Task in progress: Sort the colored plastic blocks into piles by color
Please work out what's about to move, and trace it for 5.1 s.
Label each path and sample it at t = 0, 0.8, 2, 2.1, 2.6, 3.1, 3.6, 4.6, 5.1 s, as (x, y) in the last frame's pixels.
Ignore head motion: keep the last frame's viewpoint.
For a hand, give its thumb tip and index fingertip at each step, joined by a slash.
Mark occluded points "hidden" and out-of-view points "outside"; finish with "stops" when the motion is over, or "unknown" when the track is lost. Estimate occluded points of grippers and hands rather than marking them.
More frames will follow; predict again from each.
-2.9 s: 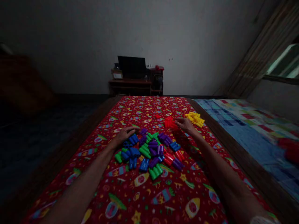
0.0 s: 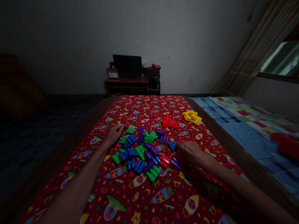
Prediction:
red plastic block: (177, 145) (174, 120) hidden hidden hidden hidden hidden hidden hidden
right hand: (177, 153)/(179, 151) (172, 115)/(171, 116) (163, 123)/(163, 116) (164, 122)/(164, 115) (153, 120)/(154, 120) (166, 120)/(171, 112) (161, 116)/(163, 110) (165, 166)/(162, 160) (166, 123)/(162, 123)

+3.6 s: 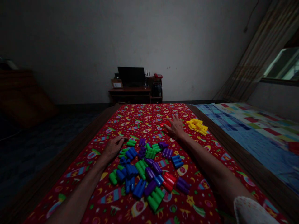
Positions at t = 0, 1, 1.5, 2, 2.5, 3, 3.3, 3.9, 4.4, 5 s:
red plastic block: (169, 182) hidden hidden (174, 125) hidden hidden hidden hidden hidden hidden
purple plastic block: (164, 145) (164, 145) (164, 145) (164, 145) (164, 145) (164, 145) (165, 145) (209, 141) (214, 144) (214, 144)
left hand: (125, 140)/(128, 141) (125, 140)/(128, 141) (125, 139)/(128, 141) (125, 139)/(128, 140) (126, 139)/(129, 137) (141, 146)/(145, 143) (143, 149)/(147, 147) (141, 146)/(144, 145) (141, 146)/(144, 145) (153, 155)/(159, 151)
right hand: (164, 125)/(166, 119) (170, 187)/(166, 179) (169, 134)/(165, 133) (173, 121)/(170, 120) (162, 156)/(159, 147) (154, 155)/(151, 149) (166, 142)/(166, 148) (212, 136)/(213, 142) (166, 172)/(162, 163) (202, 142)/(201, 139)

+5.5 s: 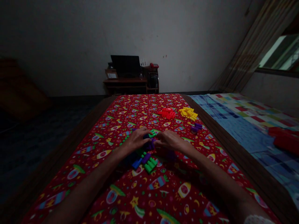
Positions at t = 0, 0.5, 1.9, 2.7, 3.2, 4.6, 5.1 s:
purple plastic block: (171, 156) (171, 156) hidden (187, 125) hidden hidden hidden
purple plastic block: (158, 133) (162, 125) hidden hidden hidden hidden hidden
left hand: (151, 139)/(153, 136) (142, 131)/(143, 131) (172, 164)/(176, 158) (153, 155)/(152, 152) (155, 137)/(154, 134) (146, 140)/(148, 142) (135, 130)/(138, 127)
right hand: (157, 142)/(159, 140) (166, 129)/(168, 132) (193, 122)/(194, 123) (184, 125)/(188, 128) (168, 125)/(167, 129) (154, 150)/(151, 147) outside

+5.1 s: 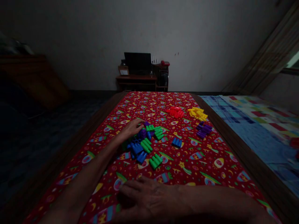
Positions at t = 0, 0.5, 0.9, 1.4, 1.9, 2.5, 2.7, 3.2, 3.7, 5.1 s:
purple plastic block: (143, 133) (143, 133) (143, 133) (143, 133) (143, 133) (145, 126) (150, 125) (165, 124) (182, 122) hidden
purple plastic block: hidden hidden hidden hidden hidden hidden hidden (149, 134) hidden (162, 127)
green plastic block: (159, 131) (159, 131) (159, 131) (159, 131) (159, 131) (158, 129) (161, 128) (170, 127) (179, 130) (172, 146)
left hand: (143, 126)/(146, 123) (144, 126)/(147, 126) (143, 125)/(146, 125) outside outside (147, 127)/(150, 125) (147, 122)/(148, 121) (149, 126)/(149, 123) (163, 127)/(163, 122) (164, 126)/(162, 124)
right hand: outside/(122, 213) outside/(126, 222) outside (157, 141)/(161, 148) (155, 146)/(158, 152) (156, 138)/(153, 137) (153, 136)/(150, 132) (168, 118)/(166, 122) (184, 118)/(181, 121) (167, 132)/(164, 123)

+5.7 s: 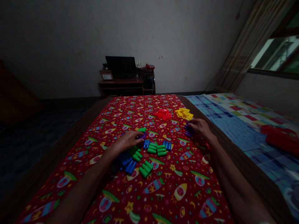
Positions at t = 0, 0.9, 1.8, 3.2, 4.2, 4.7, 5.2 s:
purple plastic block: (123, 135) (123, 135) (123, 135) (152, 133) hidden hidden hidden
left hand: (142, 140)/(144, 138) (139, 137)/(143, 135) (145, 138)/(147, 138) (152, 134)/(150, 130) (159, 149)/(159, 150) stops
right hand: (190, 124)/(188, 123) (187, 124)/(187, 127) (160, 141)/(155, 135) (165, 131)/(160, 129) (195, 119)/(193, 120) (180, 127)/(181, 127) (188, 125)/(190, 118)

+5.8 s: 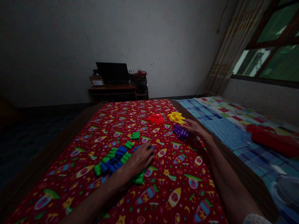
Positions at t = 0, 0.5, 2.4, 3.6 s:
left hand: (153, 156)/(153, 156) (152, 157)/(153, 156) (152, 156)/(153, 157) (123, 155)/(125, 150)

